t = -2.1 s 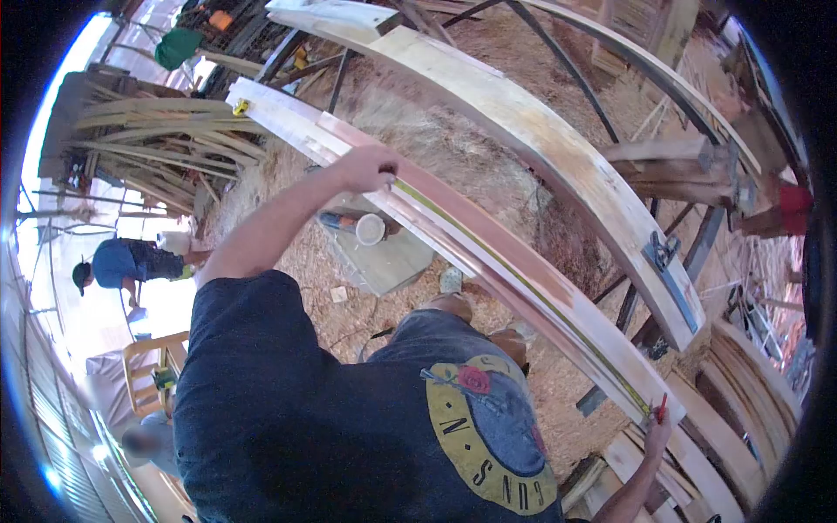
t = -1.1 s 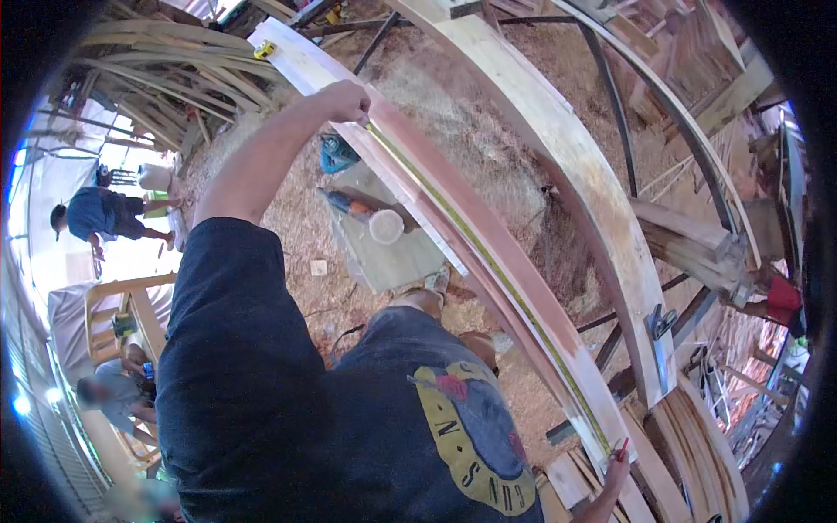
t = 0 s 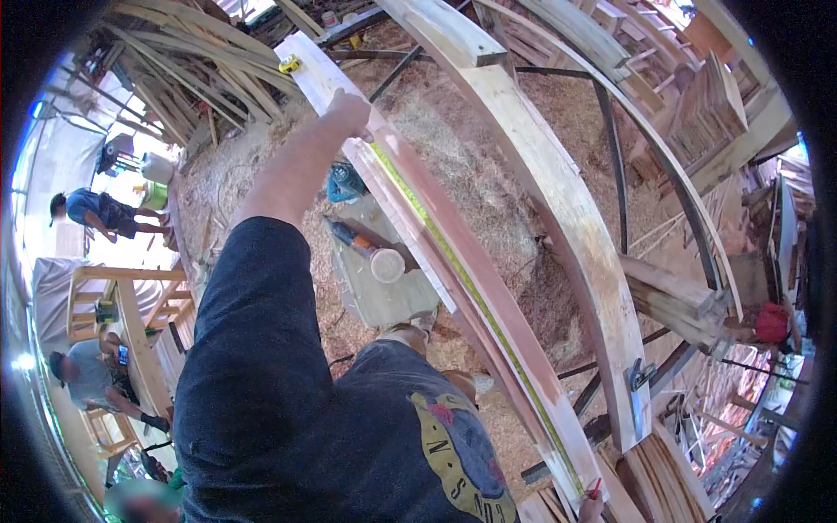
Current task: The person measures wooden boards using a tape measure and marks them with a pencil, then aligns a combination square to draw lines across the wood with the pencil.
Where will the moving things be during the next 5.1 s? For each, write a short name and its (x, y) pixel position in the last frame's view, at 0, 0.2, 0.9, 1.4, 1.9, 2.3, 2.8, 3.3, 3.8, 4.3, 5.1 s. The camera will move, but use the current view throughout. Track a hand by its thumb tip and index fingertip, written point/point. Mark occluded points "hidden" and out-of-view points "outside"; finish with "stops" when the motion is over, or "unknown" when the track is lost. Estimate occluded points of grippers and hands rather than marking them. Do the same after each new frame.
left hand: (368, 142)/(356, 121) (369, 138)/(352, 114) (359, 132)/(356, 117) (357, 127)/(352, 113) (357, 126)/(355, 114) (362, 131)/(357, 119) (361, 134)/(359, 117) (360, 132)/(362, 116) (364, 131)/(368, 122) (364, 125)/(365, 118) (365, 122)/(364, 116)

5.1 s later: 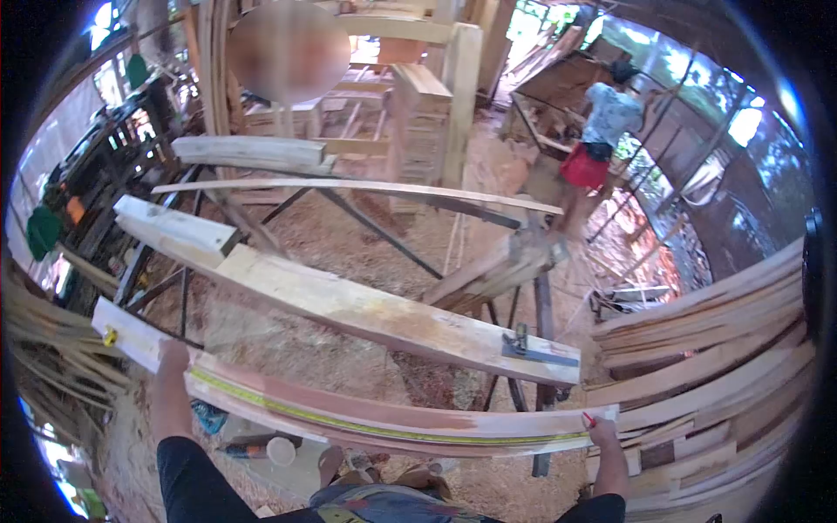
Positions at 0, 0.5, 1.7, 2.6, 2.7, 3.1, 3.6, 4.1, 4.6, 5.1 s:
black and orange tape measure: (184, 367) (186, 369) (201, 368) (228, 381) (228, 382) (215, 374) (191, 373) (197, 365) (168, 368) (169, 369)
red carpenter pencil: (590, 420) (590, 421) (590, 420) (593, 419) (593, 418) (595, 418) (600, 420) (531, 416) (338, 420) (313, 416)
right hand: (590, 426)/(592, 428) (589, 426)/(591, 427) (590, 424)/(593, 423) (595, 426)/(595, 426) (595, 427)/(596, 426) (591, 423)/(596, 421) (601, 426)/(601, 422) (544, 398)/(530, 392) (317, 410)/(318, 395) (297, 407)/(295, 392)

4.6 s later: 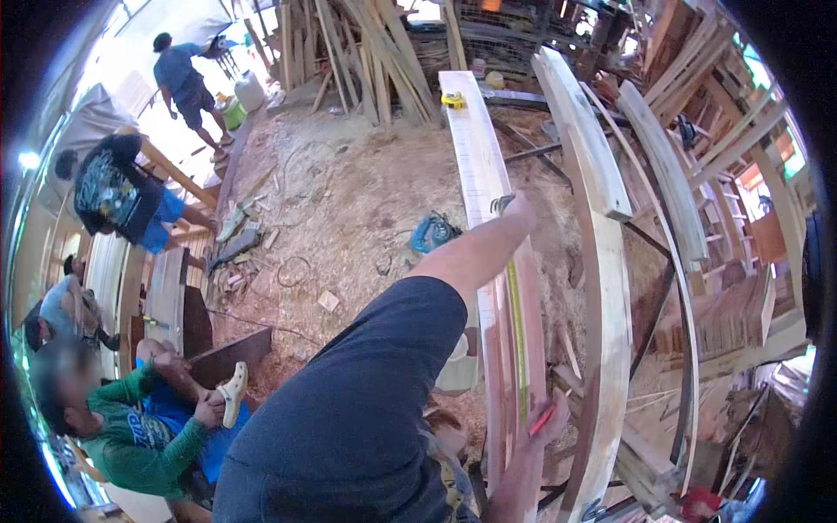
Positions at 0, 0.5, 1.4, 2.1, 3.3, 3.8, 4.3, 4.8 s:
black and orange tape measure: (504, 205) (505, 209) (504, 200) (505, 227) (493, 147) (494, 148) (493, 147) (493, 133)
red carpenter pencil: (541, 420) (530, 390) (527, 382) (533, 376) stops
left hand: (519, 227)/(520, 220) (517, 224)/(518, 219) (511, 221)/(512, 220) (506, 227)/(513, 222) (489, 157)/(494, 151) (490, 157)/(497, 151) (490, 156)/(496, 149) (489, 143)/(492, 137)
right hand: (545, 399)/(558, 393) (533, 371)/(548, 365) (528, 362)/(547, 359) (535, 360)/(551, 359) stops

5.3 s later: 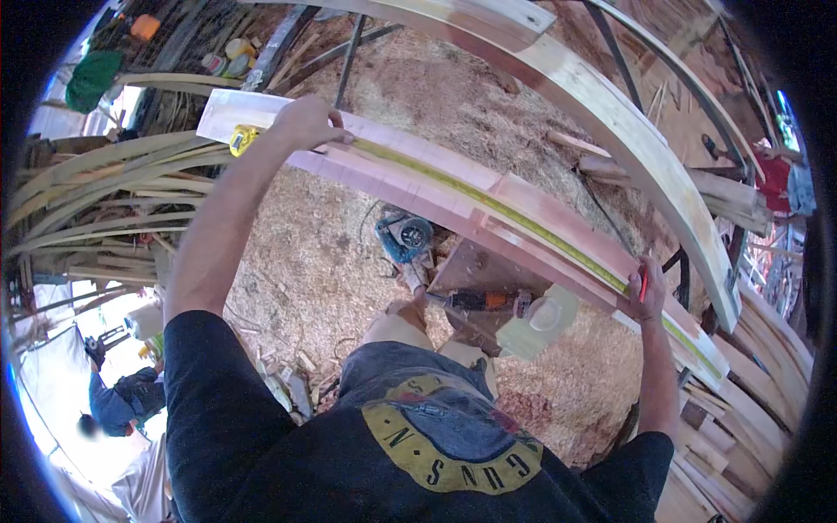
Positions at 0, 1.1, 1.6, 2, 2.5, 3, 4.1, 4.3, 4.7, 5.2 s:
black and orange tape measure: (335, 128) (301, 123) (342, 137) (347, 141) (347, 142) (352, 142) stops
red carpenter pencil: (643, 285) (643, 285) (644, 286) (642, 286) (651, 288) (518, 206) (434, 189) stops
left hand: (349, 141)/(334, 129) (314, 130)/(306, 121) (353, 148)/(342, 136) (357, 149)/(339, 136) (356, 150)/(338, 138) (356, 149)/(338, 137) (355, 149)/(339, 138) (356, 149)/(338, 137) (355, 151)/(337, 136) (349, 148)/(338, 137)
right hand: (634, 273)/(642, 258) (635, 274)/(642, 260) (635, 274)/(642, 260) (634, 272)/(641, 260) (648, 271)/(658, 258) (505, 182)/(487, 162) (402, 169)/(405, 167) stops

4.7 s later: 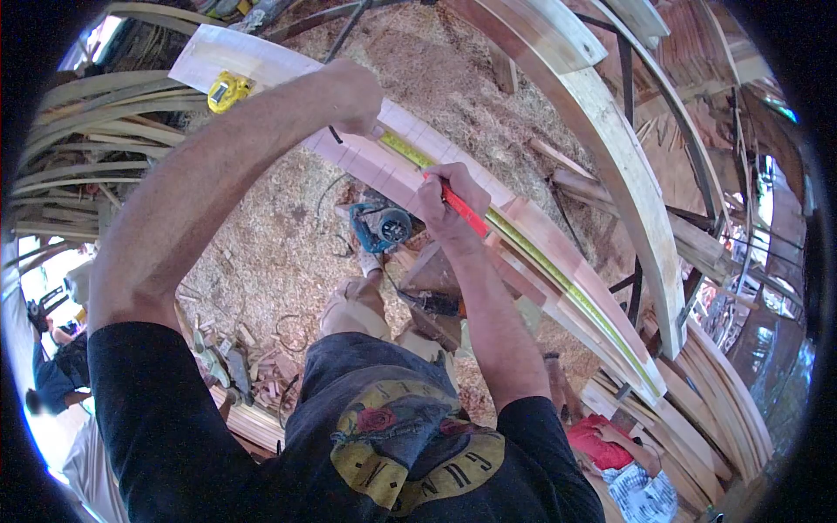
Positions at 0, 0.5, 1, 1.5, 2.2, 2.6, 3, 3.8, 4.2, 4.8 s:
black and orange tape measure: (373, 128) (374, 128) (375, 128) (376, 129) (374, 128) (387, 128) (416, 241) (446, 323) (440, 325) (378, 236)
red carpenter pencil: (462, 208) (462, 208) (460, 208) (459, 208) (510, 199) (556, 299) (604, 330) (584, 357) (569, 355) (473, 329)
left hand: (374, 137)/(353, 113) (367, 132)/(353, 114) (373, 136)/(352, 115) (374, 137)/(354, 113) (373, 135)/(356, 111) (383, 133)/(386, 124) (399, 259)/(395, 249) (462, 339)/(450, 324) (457, 338)/(442, 321) (400, 249)/(387, 230)
right hand: (433, 175)/(434, 175) (432, 178)/(434, 176) (432, 179)/(433, 176) (432, 179)/(433, 176) (473, 177)/(467, 172) (528, 291)/(518, 283) (596, 312)/(581, 299) (573, 342)/(567, 340) (551, 339)/(547, 341) (462, 338)/(468, 323)

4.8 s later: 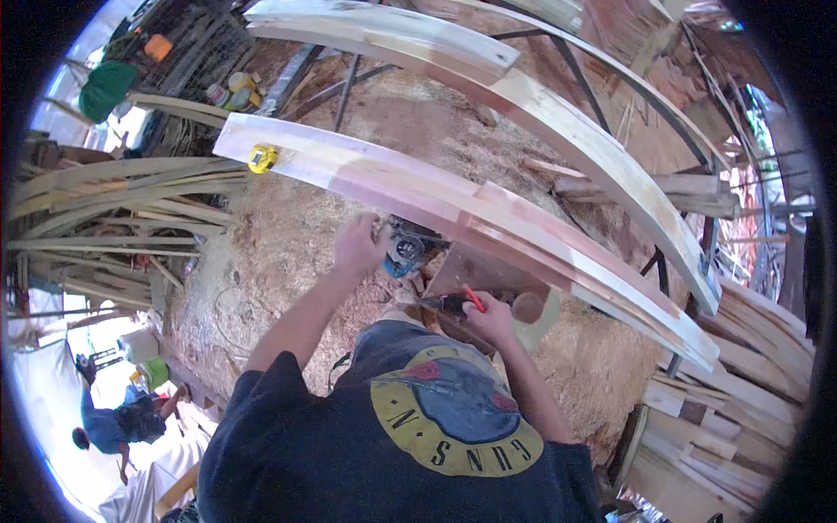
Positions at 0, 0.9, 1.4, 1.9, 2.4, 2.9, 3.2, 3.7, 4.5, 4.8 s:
black and orange tape measure: (378, 231) hidden hidden (353, 187) stops
red carpenter pencil: (475, 299) (513, 286) (560, 346) (685, 347) (712, 277) (710, 276) (708, 275) (704, 273) (566, 288) (577, 281)
combination square: (706, 276) (706, 276) (706, 276) (706, 276) (706, 276) (700, 271) (712, 241) (689, 252) (555, 252) (520, 274)
left hand: (392, 233)/(381, 222) (379, 206)/(385, 194) (390, 175)/(404, 163) (544, 257)/(556, 241) (547, 267)/(565, 226) (565, 273)/(574, 232) (547, 251)/(551, 220) (563, 269)/(560, 235) (557, 288)/(543, 268) (509, 280)/(499, 270)
right hand: (465, 307)/(471, 297) (509, 291)/(512, 289) (555, 351)/(557, 348) (684, 345)/(686, 341) (710, 282)/(709, 286) (695, 253)/(701, 254) (702, 241)/(705, 245) (688, 259)/(694, 242) (539, 281)/(561, 255) (546, 295)/(562, 269)

